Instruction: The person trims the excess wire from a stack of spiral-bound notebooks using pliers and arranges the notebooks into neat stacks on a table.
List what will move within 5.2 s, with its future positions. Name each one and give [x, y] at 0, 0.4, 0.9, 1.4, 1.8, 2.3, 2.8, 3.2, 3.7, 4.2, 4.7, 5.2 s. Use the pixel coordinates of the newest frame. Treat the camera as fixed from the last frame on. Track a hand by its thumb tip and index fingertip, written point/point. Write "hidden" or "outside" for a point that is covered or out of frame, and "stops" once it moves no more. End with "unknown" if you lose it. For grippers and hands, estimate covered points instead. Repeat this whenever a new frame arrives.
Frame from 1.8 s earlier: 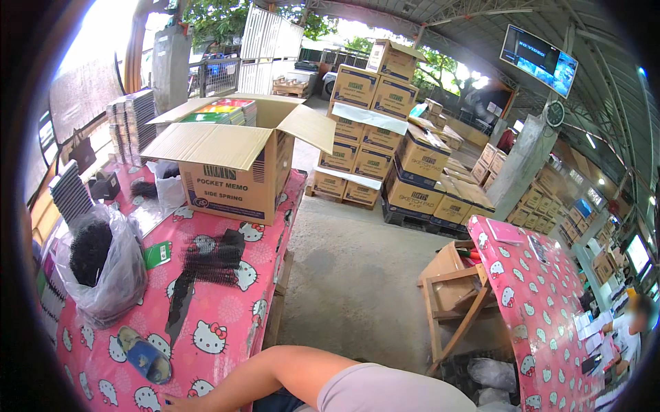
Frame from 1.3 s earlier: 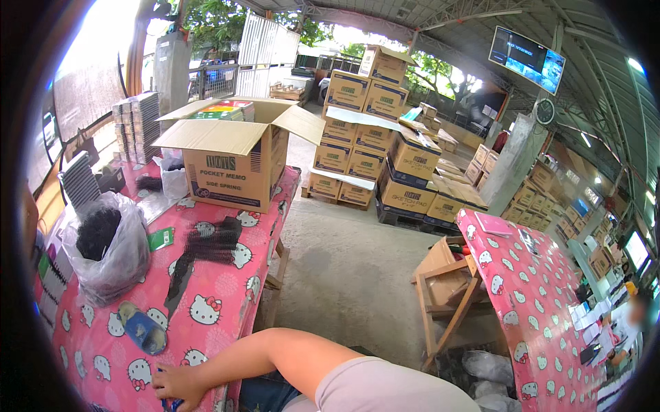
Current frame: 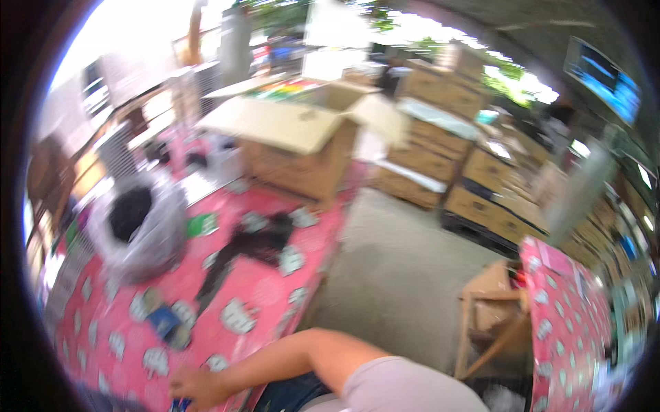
blue-handled cutting pliers: [180, 404] outside outside outside outside outside outside outside outside outside outside outside
right hand: outside/[173, 394] outside outside/[173, 410] outside outside outside outside outside outside outside outside outside

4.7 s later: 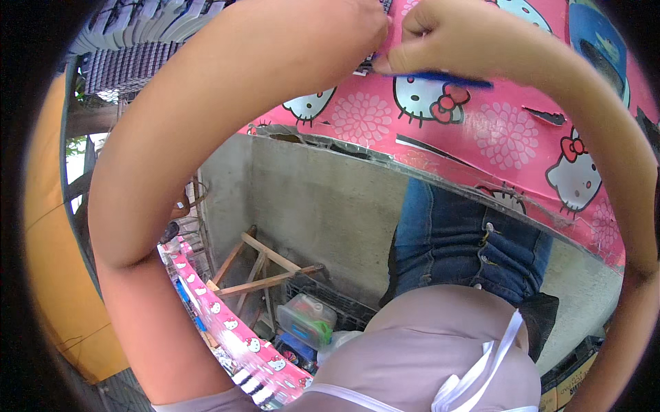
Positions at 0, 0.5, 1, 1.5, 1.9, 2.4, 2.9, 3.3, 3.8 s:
blue-handled cutting pliers: [428, 75] [433, 63] [402, 61] [412, 62] [427, 60] [488, 47] [483, 54] [484, 58] [480, 53]
stack of blue spiral notebooks: [160, 19] [160, 19] [160, 19] [160, 19] outside outside outside outside hidden
left hand: [349, 54]/[359, 41] [345, 54]/[350, 44] [347, 49]/[354, 41] [314, 157]/[303, 95] [372, 86]/[266, 63] [373, 75]/[277, 59] outside outside outside
right hand: [398, 78]/[436, 68] [391, 65]/[414, 51] [412, 68]/[406, 40] [419, 79]/[417, 40] [383, 58]/[428, 69] [480, 67]/[490, 28] [474, 77]/[482, 35] [482, 89]/[489, 43] [485, 94]/[481, 39]

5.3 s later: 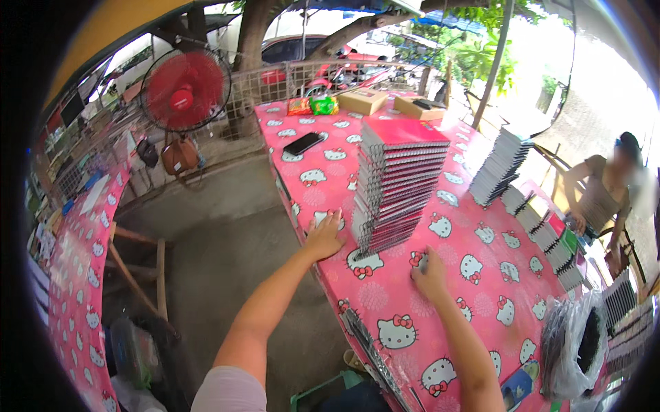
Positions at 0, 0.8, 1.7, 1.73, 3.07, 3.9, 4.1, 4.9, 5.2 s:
stack of pink spiral notebooks: [397, 183] [394, 200] [463, 265] [463, 266] [484, 268] [466, 267] stops
left hand: [347, 240]/[338, 211] [350, 254]/[352, 243] [404, 323]/[409, 306] [405, 323]/[410, 307] [457, 203]/[476, 226] unknown
right hand: [413, 269]/[428, 245] [411, 249]/[412, 239] [450, 328]/[465, 303] [451, 329]/[466, 304] [509, 334]/[551, 298] [453, 401]/[470, 381] outside outside [462, 400]/[491, 382]

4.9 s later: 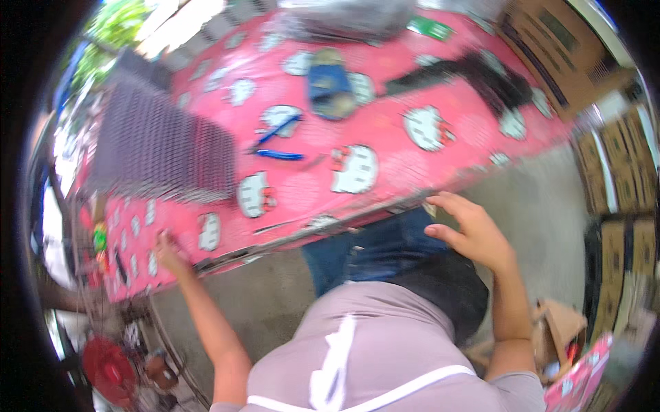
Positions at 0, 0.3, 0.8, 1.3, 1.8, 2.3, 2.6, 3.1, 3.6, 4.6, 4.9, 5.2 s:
blue-handled cutting pliers: [274, 144] [274, 144] [220, 120] [116, 138] [131, 130] [129, 134] [129, 132] [136, 135] [156, 138] [171, 147] [185, 148] [192, 148]
bunch of black spiral wire offcuts: hidden hidden hidden hidden hidden [90, 191] [92, 191] [95, 188] [103, 187] [126, 198] [128, 206] [134, 201]
left hand: [163, 232]/[159, 229] [154, 250]/[152, 246] [93, 205]/[74, 213] [99, 182]/[85, 186] [95, 181]/[88, 190] [95, 182]/[85, 199] [97, 182]/[88, 198] [99, 176]/[87, 192] [106, 179]/[93, 186] [127, 186]/[116, 186] [133, 192]/[120, 194] [140, 186]/[125, 189]
right hand: [431, 229]/[432, 203] [279, 178]/[271, 133] [231, 140]/[224, 113] [121, 155]/[112, 115] [131, 156]/[146, 102] [128, 157]/[138, 103] [125, 152]/[133, 98] [131, 156]/[151, 106] [154, 160]/[179, 116] [163, 162]/[182, 121] [181, 166]/[199, 124] [192, 167]/[210, 130]

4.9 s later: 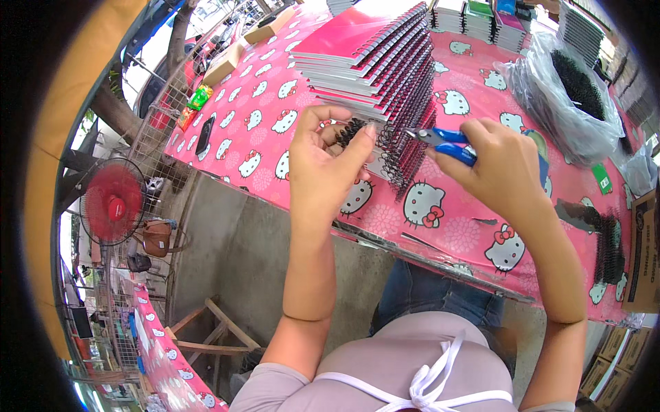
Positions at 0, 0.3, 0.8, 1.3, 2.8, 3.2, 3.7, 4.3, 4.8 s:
blue-handled cutting pliers: [441, 141] [435, 141] [441, 146] [431, 147] [425, 162] [427, 165] [430, 161] [435, 173] [437, 175]
bunch of black spiral wire offcuts: [352, 132] [360, 132] [360, 139] [372, 148] [370, 162] [370, 163] [374, 164] [363, 167] [374, 172]
left hand: [376, 130]/[345, 111] [385, 131]/[353, 111] [383, 135]/[354, 119] [396, 146]/[371, 128] [394, 162]/[370, 146] [395, 166]/[370, 151] [402, 167]/[375, 152] [388, 168]/[365, 155] [397, 173]/[375, 161]
right hand: [434, 155]/[468, 139] [429, 157]/[461, 145] [432, 157]/[464, 143] [425, 157]/[458, 141] [416, 172]/[447, 159] [420, 177]/[448, 166] [427, 174]/[453, 154] [426, 184]/[455, 174] [430, 181]/[455, 169]

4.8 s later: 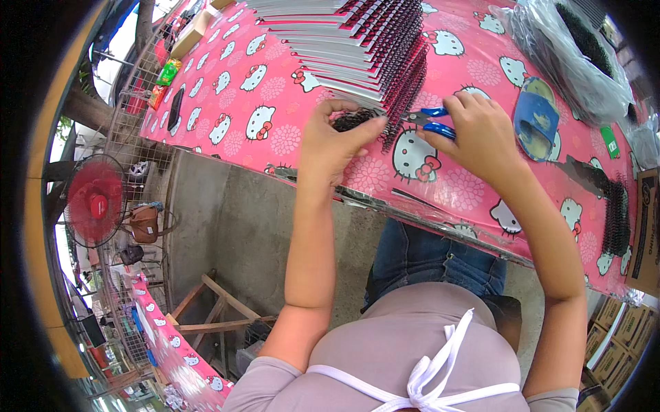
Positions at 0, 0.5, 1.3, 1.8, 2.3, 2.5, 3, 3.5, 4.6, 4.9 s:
blue-handled cutting pliers: [430, 121] [423, 125] [424, 131] [432, 134] [433, 133] [427, 137] [459, 132] [595, 205] [586, 203] [587, 205]
bunch of black spiral wire offcuts: [354, 121] [361, 126] [363, 128] [351, 131] [362, 134] [362, 134] [375, 146] hidden hidden hidden
left hand: [382, 120]/[355, 107] [387, 127]/[362, 114] [391, 134]/[368, 118] [379, 135]/[352, 119] [385, 141]/[355, 122] [389, 141]/[357, 124] [397, 158]/[370, 126] [469, 137]/[466, 123] [488, 168]/[487, 138] [498, 187]/[497, 167]
right hand: [423, 128]/[452, 114] [416, 134]/[442, 119] [419, 144]/[446, 131] [426, 146]/[452, 135] [428, 140]/[452, 123] [425, 153]/[450, 139] [452, 143]/[479, 138] [613, 196]/[593, 189] [600, 195]/[579, 187] [601, 197]/[581, 187]

